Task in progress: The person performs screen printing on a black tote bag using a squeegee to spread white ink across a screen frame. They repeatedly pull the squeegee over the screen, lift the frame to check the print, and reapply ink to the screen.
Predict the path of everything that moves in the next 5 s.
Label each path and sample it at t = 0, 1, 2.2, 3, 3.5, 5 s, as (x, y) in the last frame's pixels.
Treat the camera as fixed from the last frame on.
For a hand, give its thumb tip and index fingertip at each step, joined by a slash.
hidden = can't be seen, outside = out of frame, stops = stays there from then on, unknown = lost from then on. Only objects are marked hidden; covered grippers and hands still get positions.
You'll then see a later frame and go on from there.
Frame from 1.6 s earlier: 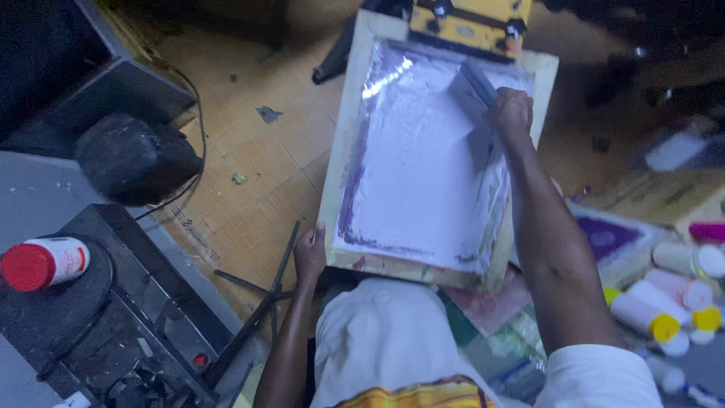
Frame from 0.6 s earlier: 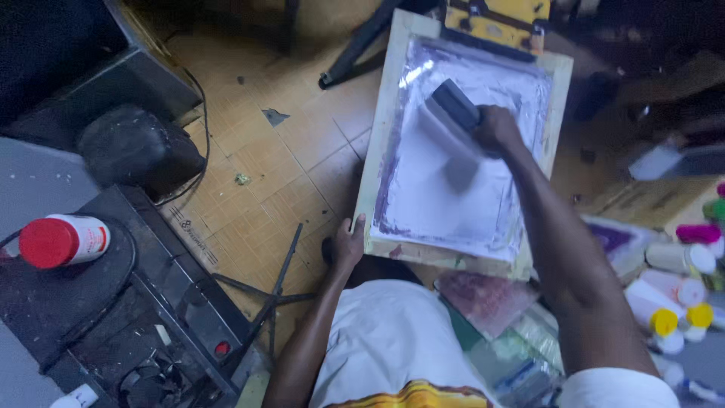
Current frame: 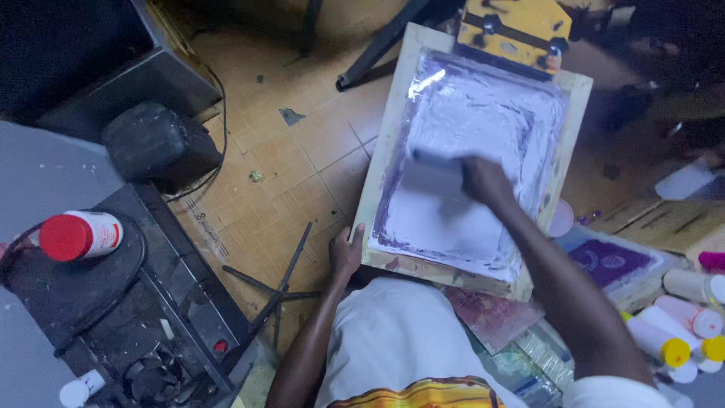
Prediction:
grey squeegee: (451, 168) (469, 177) (445, 188) (493, 127) (463, 256) (491, 112)
left hand: (363, 224)/(358, 241) (361, 224)/(357, 240) (360, 223)/(356, 239) (359, 223)/(350, 242) (357, 223)/(352, 240) (344, 240)/(352, 254)
right hand: (462, 182)/(454, 162) (481, 188)/(483, 177) (457, 198)/(450, 184) (504, 139)/(495, 132) (469, 256)/(461, 238) (507, 123)/(502, 112)

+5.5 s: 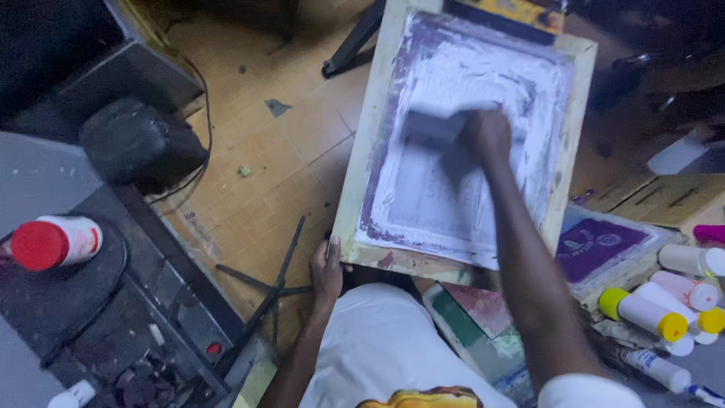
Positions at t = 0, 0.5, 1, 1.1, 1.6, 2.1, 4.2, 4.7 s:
grey squeegee: (455, 129) (478, 155) (477, 157) (469, 203) (481, 116) (444, 198) hidden hidden
black tote bag with orange Solar Sister print: hidden hidden hidden hidden hidden hidden (385, 165) (297, 91)
left hand: (335, 238)/(344, 253) (333, 237)/(343, 252) (330, 235)/(340, 243) (329, 233)/(336, 239) (326, 232)/(336, 240) (323, 229)/(332, 234) (370, 214)/(334, 190) (301, 198)/(311, 206)
right hand: (468, 133)/(466, 124) (497, 171)/(494, 160) (504, 157)/(499, 151) (489, 208)/(481, 196) (500, 132)/(494, 124) (456, 193)/(441, 177) unknown

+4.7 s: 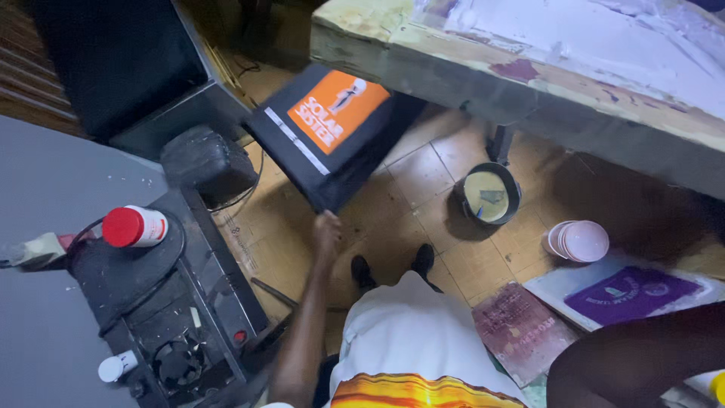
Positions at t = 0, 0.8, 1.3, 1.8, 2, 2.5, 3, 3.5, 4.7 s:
black tote bag with orange Solar Sister print: (334, 125) (602, 249) (481, 211) (432, 183) (428, 173) (435, 173) stops
left hand: (325, 212)/(333, 221) (462, 265)/(476, 244) (446, 261)/(421, 248) (382, 238)/(361, 229) (384, 242)/(363, 233) (591, 392)/(574, 394) outside (626, 406)/(610, 404) (444, 323)/(439, 325)

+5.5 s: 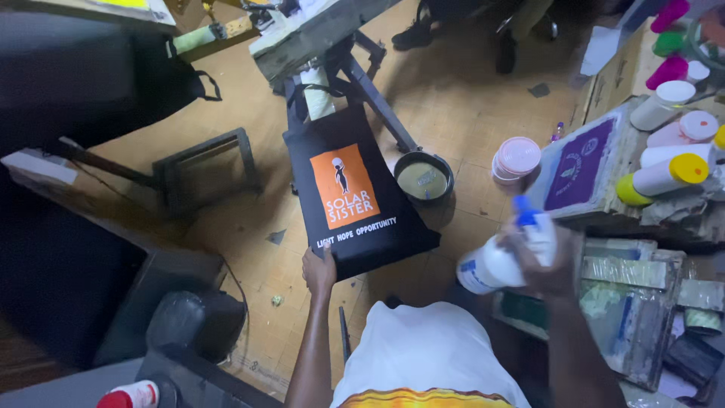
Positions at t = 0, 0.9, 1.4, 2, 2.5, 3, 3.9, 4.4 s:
wooden screen frame with white ink: (323, 23) outside outside (319, 12) (242, 43) (209, 73) (314, 152) (316, 160)
white spray bottle with blue nozzle: (507, 256) (478, 247) (544, 250) (492, 281) (414, 280) (424, 242) (506, 244) (468, 228)
left hand: (325, 245)/(310, 249) (389, 100)/(377, 64) (372, 82)/(353, 22) (288, 131)/(250, 73) (188, 163)/(165, 102) (125, 185)/(119, 131) (251, 265)/(251, 272) (277, 274)/(276, 271)
right hand: (508, 229)/(513, 232) (485, 216)/(485, 224) (545, 225)/(546, 229) (528, 287)/(500, 270) (403, 270)/(406, 271) (421, 221)/(427, 211) (537, 203)/(523, 182) (428, 204)/(438, 209)

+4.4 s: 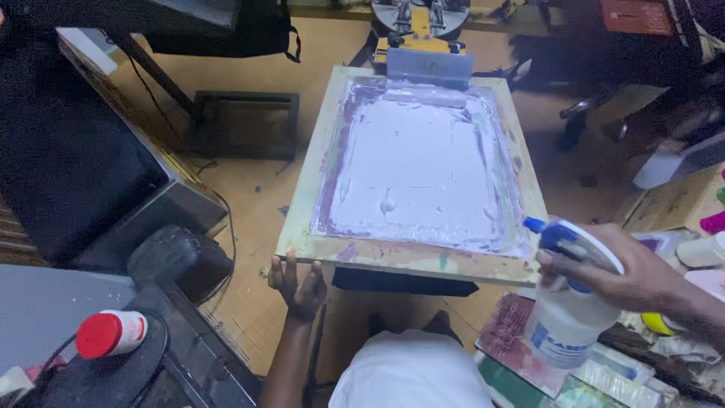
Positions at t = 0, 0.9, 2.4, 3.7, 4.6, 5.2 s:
wooden screen frame with white ink: (417, 170) (419, 158) (399, 156) (394, 169) stops
white spray bottle with blue nozzle: (570, 304) (574, 121) (610, 154) (428, 115) (574, 124) (469, 76)
left hand: (315, 267)/(320, 264) (324, 265)/(315, 258) (376, 268)/(312, 266) (375, 266)/(320, 263) (375, 273)/(322, 275) (379, 268)/(323, 267)
right hand: (536, 262)/(539, 271) (524, 109)/(518, 106) (526, 177)/(516, 176) (379, 143)/(369, 140) (521, 112)/(526, 114) (403, 102)/(389, 90)

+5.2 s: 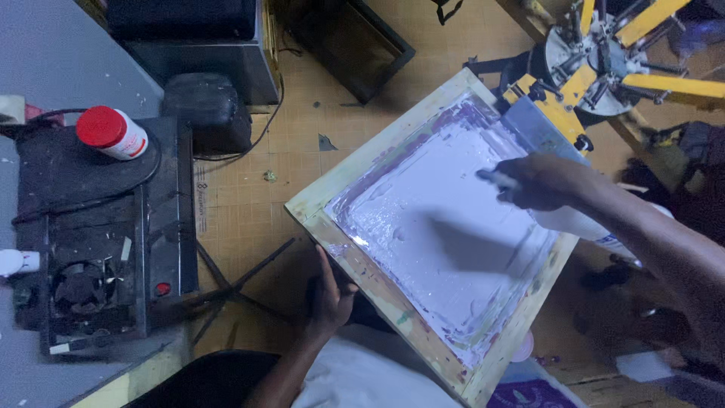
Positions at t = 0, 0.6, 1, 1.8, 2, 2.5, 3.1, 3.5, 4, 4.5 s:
wooden screen frame with white ink: (439, 232) (442, 217) (474, 211) (675, 218) (666, 227) (660, 212) (598, 141) (598, 141) hidden hidden
white spray bottle with blue nozzle: (572, 218) outside outside outside (428, 402) (433, 381) outside outside outside outside
left hand: (359, 291)/(319, 248) (308, 224)/(271, 187) (305, 199)/(277, 141) (449, 44)/outside (438, 46)/outside (373, 25)/outside (477, 215)/(479, 199) (450, 358)/(447, 339) outside outside
right hand: (497, 185)/(496, 159) (538, 388)/(538, 386) outside outside outside (469, 370)/(475, 360) outside outside outside outside

